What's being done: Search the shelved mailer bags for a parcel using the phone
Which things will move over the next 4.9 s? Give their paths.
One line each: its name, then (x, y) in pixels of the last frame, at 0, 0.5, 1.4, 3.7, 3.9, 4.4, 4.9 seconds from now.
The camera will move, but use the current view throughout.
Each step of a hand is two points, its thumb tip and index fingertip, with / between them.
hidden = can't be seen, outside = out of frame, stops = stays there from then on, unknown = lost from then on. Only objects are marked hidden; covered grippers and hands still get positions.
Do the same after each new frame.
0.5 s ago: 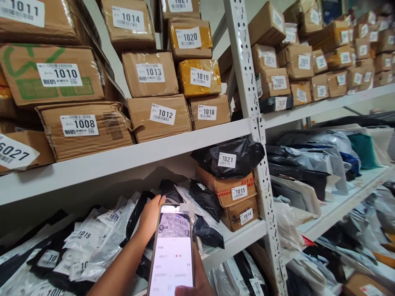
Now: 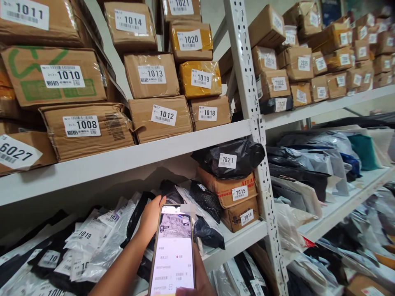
smartphone: (173, 257) (183, 262) hidden (239, 251) (215, 244) (218, 252) hidden
black mailer bag with large white label: hidden (170, 201) (172, 222) (180, 235) (180, 236) (178, 228) (173, 204)
right hand: outside/(175, 237) (192, 273)/(183, 241) unknown

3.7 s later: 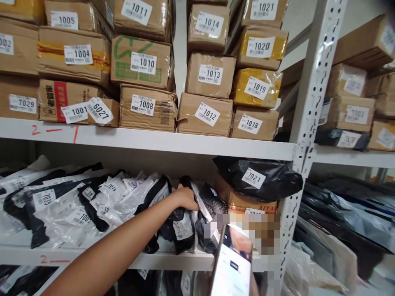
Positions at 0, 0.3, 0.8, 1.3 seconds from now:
smartphone: (232, 267) (211, 248) (211, 257) hidden
black mailer bag with large white label: (180, 224) (180, 225) (181, 217) (184, 195)
left hand: (199, 208)/(192, 202) (191, 203)/(190, 201) (182, 201)/(181, 202) (183, 204)/(179, 208)
right hand: (236, 266)/(229, 240) (212, 266)/(224, 234) (216, 270)/(221, 236) unknown

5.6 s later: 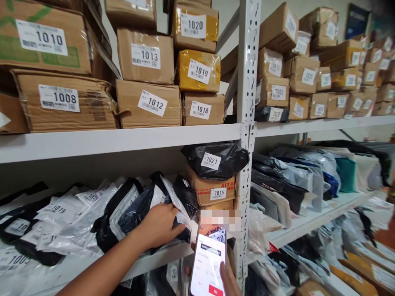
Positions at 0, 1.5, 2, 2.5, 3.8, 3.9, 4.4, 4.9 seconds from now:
smartphone: (209, 265) hidden hidden (184, 231) (190, 233) (191, 233) (198, 241) (205, 248)
small glossy black mailer bag: (186, 196) (188, 199) (175, 188) (161, 190) (154, 190) stops
left hand: (183, 224)/(178, 216) (196, 192)/(186, 181) (169, 183)/(168, 181) (153, 192)/(152, 195) (147, 193)/(146, 193) stops

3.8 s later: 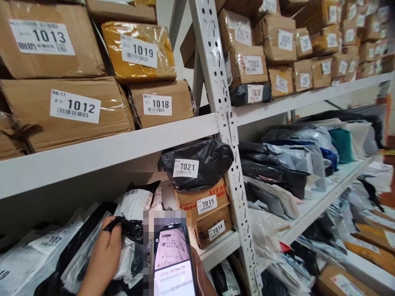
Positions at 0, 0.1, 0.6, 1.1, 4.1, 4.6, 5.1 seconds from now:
smartphone: (175, 270) (176, 270) (186, 279) (198, 286) hidden (141, 267) (143, 267)
small glossy black mailer bag: (133, 214) (133, 214) (133, 211) (133, 211) (162, 211) (172, 213) (174, 214)
left hand: (120, 222)/(121, 221) (120, 222)/(121, 221) (120, 222)/(121, 220) (120, 221)/(121, 222) (133, 241)/(140, 224) (133, 244)/(143, 234) (133, 242)/(141, 244)

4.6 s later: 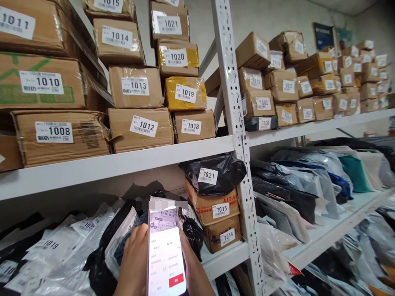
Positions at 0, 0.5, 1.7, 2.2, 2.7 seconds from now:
smartphone: (166, 255) (166, 256) hidden hidden (223, 266)
small glossy black mailer bag: (182, 220) (183, 221) (190, 230) (186, 226) (180, 214)
left hand: (156, 237)/(161, 232) (156, 236)/(161, 240) unknown

